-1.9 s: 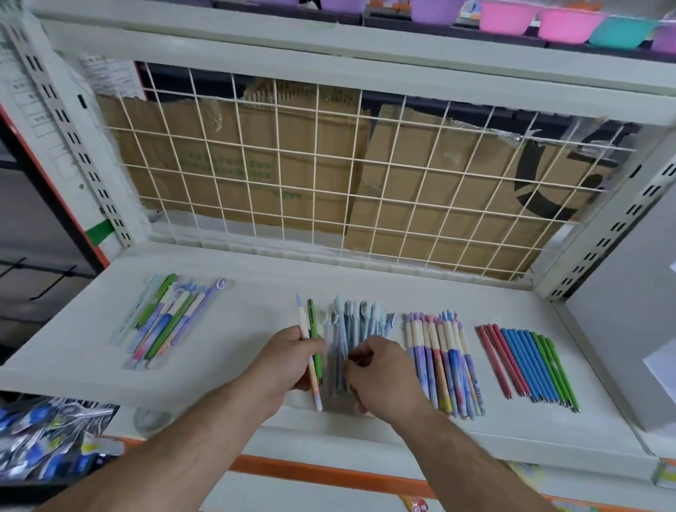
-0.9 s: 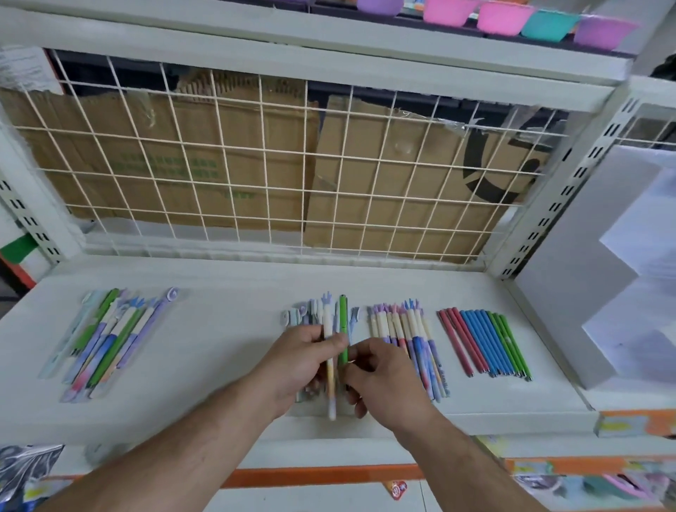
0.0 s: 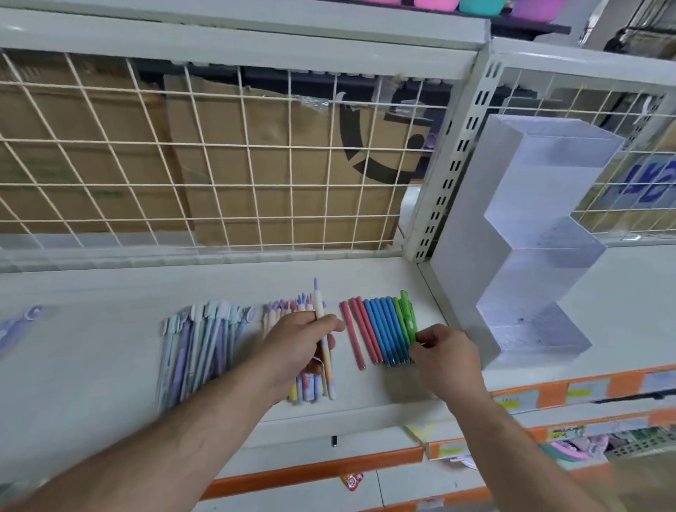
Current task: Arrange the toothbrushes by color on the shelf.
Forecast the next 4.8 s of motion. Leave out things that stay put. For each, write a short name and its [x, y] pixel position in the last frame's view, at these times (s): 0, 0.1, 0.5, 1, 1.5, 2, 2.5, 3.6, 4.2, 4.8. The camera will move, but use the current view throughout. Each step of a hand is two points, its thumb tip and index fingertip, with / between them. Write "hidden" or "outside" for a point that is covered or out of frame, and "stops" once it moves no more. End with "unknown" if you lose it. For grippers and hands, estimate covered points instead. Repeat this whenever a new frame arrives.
white and orange gradient toothbrush: [323, 340] [329, 337] [330, 336] [280, 341] [282, 348] hidden hidden hidden hidden hidden
green toothbrush: [409, 321] [414, 323] [420, 327] stops
purple round-headed toothbrush: [11, 333] [11, 333] [11, 333] [11, 333] [11, 333] [11, 333] [16, 329] [78, 319] [168, 332] [171, 356]
white, blue and pink gradient toothbrush: outside outside outside outside outside outside hidden [30, 334] [124, 390] [129, 386]
left hand: [335, 320]/[344, 331] [340, 319]/[351, 330] [344, 321]/[350, 326] [298, 340]/[287, 350] [232, 356]/[236, 357] [166, 362]/[169, 353] outside outside/[7, 366] [148, 366]/[140, 371] [147, 362]/[137, 373]
right hand: [419, 347]/[413, 338] [427, 348]/[419, 341] [429, 344]/[426, 347] [274, 374]/[287, 364] [275, 356]/[284, 351] [186, 377]/[195, 354] [83, 381]/[98, 356] [105, 386]/[119, 364] [120, 386]/[142, 381] [169, 389]/[172, 378]

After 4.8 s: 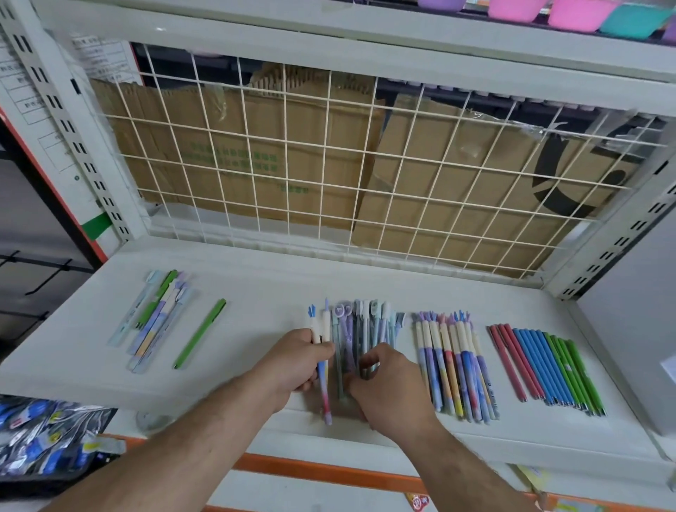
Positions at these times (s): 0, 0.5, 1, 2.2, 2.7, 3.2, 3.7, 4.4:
green toothbrush: [200, 334] [200, 334] [200, 334] [200, 334] [200, 334] [196, 332] [314, 324] [542, 361]
white, blue and pink gradient toothbrush: [320, 364] [348, 361] [396, 362] [443, 357] hidden hidden hidden hidden
white and purple gradient toothbrush: [326, 343] [356, 340] [447, 350] hidden hidden hidden hidden hidden
left hand: [329, 346]/[325, 355] [363, 345]/[357, 347] [399, 343]/[397, 354] [404, 354]/[404, 351] [273, 327]/[268, 313] [200, 332]/[197, 331] [318, 341]/[314, 337] [474, 350]/[473, 344]
right hand: [355, 376]/[359, 366] [358, 365]/[360, 370] [452, 364]/[450, 371] [428, 366]/[433, 362] [323, 364]/[325, 344] [283, 357]/[286, 338] [323, 359]/[333, 356] [541, 393]/[543, 399]

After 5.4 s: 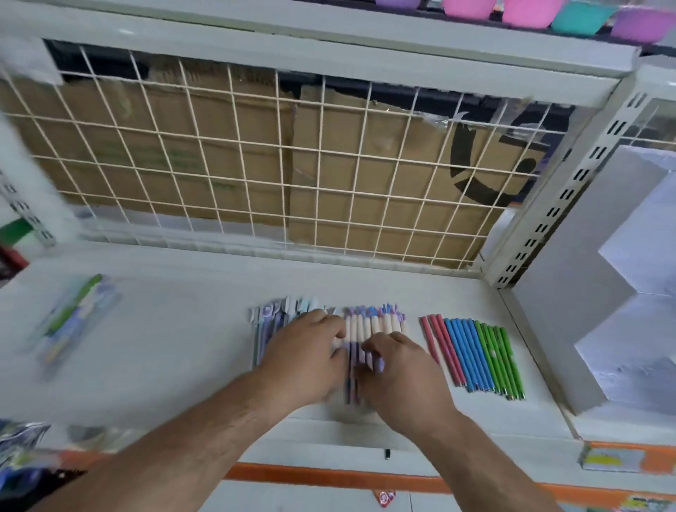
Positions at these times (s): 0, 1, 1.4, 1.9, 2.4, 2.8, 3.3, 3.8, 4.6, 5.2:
white and yellow gradient toothbrush: [72, 333] [103, 321] [114, 317] [153, 347] [233, 350] [258, 353] [252, 360] [306, 363] [385, 357] hidden
translucent blue-gray toothbrush: [84, 331] [111, 321] [122, 316] [159, 341] [243, 341] [289, 347] hidden hidden hidden hidden
left hand: [345, 340]/[345, 329] [90, 324]/[72, 320] [102, 320]/[93, 317] [159, 334]/[145, 340] [242, 335]/[237, 341] [262, 338]/[265, 341] [260, 339]/[249, 353] [312, 336]/[297, 357] [328, 358]/[334, 357] [232, 337]/[234, 320]
right hand: [362, 358]/[363, 351] [132, 346]/[144, 337] [143, 341]/[154, 332] [170, 349]/[182, 345] [238, 356]/[238, 365] [290, 351]/[292, 360] [267, 346]/[269, 352] [296, 362]/[304, 357] [382, 351]/[386, 348] [248, 356]/[254, 344]

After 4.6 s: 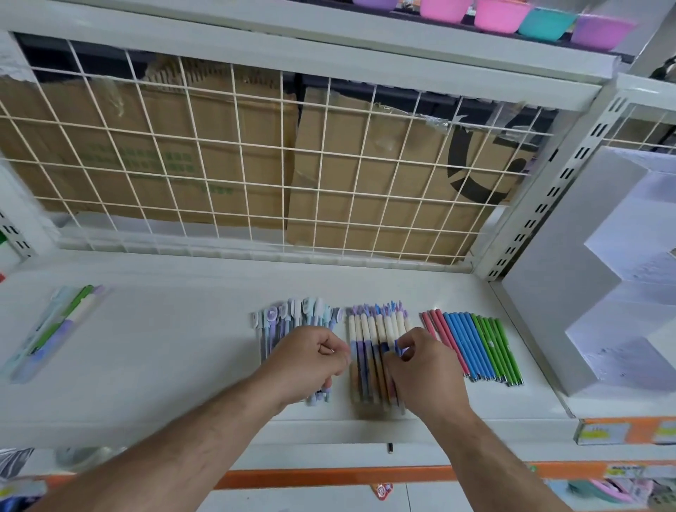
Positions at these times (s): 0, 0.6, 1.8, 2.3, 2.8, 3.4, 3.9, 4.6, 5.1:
green toothbrush: [61, 319] [61, 319] hidden [165, 316] [271, 330] [462, 350] [519, 349] stops
white and lavender gradient toothbrush: [59, 335] [59, 335] [81, 300] [138, 323] [245, 340] [438, 362] [487, 368] [465, 365] [410, 354]
light blue toothbrush: [36, 330] [36, 330] [86, 304] [136, 338] [241, 360] [425, 371] [469, 377] [439, 375] [359, 372]
left hand: [341, 358]/[348, 358] [244, 344]/[242, 327] [64, 326]/[63, 319] [164, 319]/[158, 326] [261, 336]/[262, 344] [437, 354]/[440, 362] [482, 355]/[485, 363] [455, 349]/[469, 358] [371, 343]/[383, 354]
right hand: [392, 348]/[395, 345] [262, 362]/[266, 349] [137, 340]/[146, 325] [157, 333]/[164, 345] [269, 360]/[266, 370] [461, 373]/[467, 379] [525, 365]/[524, 371] [464, 364]/[471, 379] [398, 358]/[404, 357]

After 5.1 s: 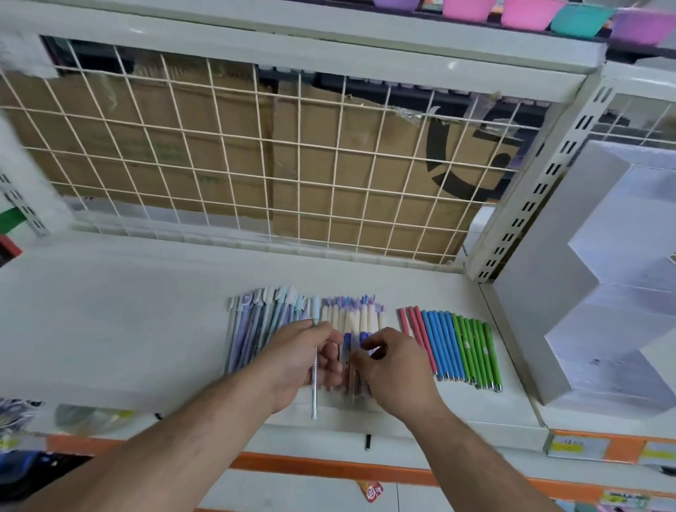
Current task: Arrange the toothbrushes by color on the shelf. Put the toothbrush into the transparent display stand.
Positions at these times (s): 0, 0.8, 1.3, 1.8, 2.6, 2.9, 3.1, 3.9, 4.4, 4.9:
light blue toothbrush: [315, 358] [303, 360] [318, 355] [269, 329] [272, 330] [272, 331] [273, 331] [266, 330] [310, 293] [443, 279]
white translucent toothbrush: hidden hidden hidden hidden hidden hidden hidden [275, 334] [329, 302] [462, 285]
left hand: [330, 330]/[341, 342] [316, 333]/[332, 344] [327, 327]/[319, 342] [246, 325]/[249, 323] [262, 315]/[253, 322] [272, 317]/[247, 331] [267, 322]/[243, 335] [260, 327]/[260, 329] [322, 292]/[310, 295] [447, 280]/[445, 285]
right hand: [356, 348]/[362, 346] [356, 341]/[363, 332] [321, 351]/[326, 359] [275, 333]/[276, 329] [300, 334]/[297, 341] [282, 319]/[290, 339] [276, 324]/[284, 339] [277, 321]/[275, 328] [331, 302]/[327, 303] [457, 283]/[460, 296]

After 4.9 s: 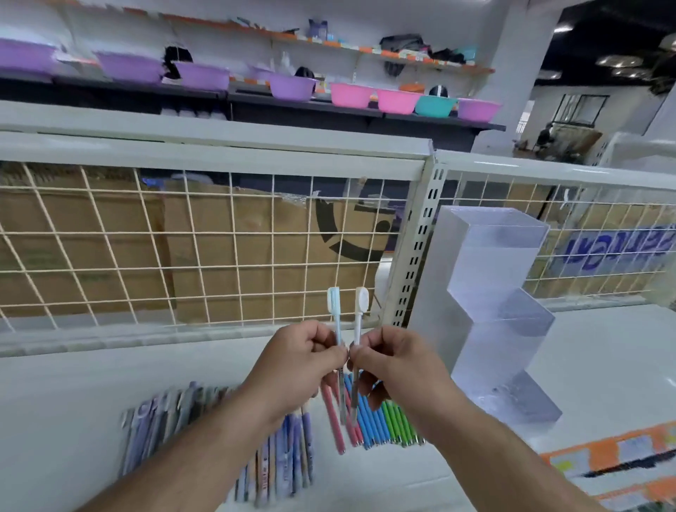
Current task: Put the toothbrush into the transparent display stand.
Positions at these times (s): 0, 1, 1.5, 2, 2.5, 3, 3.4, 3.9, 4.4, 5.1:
light blue toothbrush: [339, 348] [491, 185] [482, 160] [476, 168] [467, 191] stops
white translucent toothbrush: [357, 350] [533, 188] [512, 162] [512, 161] [512, 164] [496, 164] [489, 172] [481, 191] [488, 195] [488, 195]
left hand: [343, 348]/[343, 353] [490, 179]/[488, 184] [483, 152]/[481, 158] [476, 164]/[475, 168] [467, 192]/[464, 194] [446, 205]/[453, 199] [422, 225]/[431, 226] [425, 234]/[432, 235] [438, 237]/[442, 236] [420, 301]/[421, 304]
right hand: [352, 350]/[358, 362] [515, 186]/[517, 192] [502, 158]/[498, 163] [503, 157]/[500, 162] [502, 160]/[501, 164] [488, 161]/[487, 165] [482, 171]/[481, 175] [473, 193]/[476, 197] [484, 199]/[490, 203] [444, 288]/[446, 290]

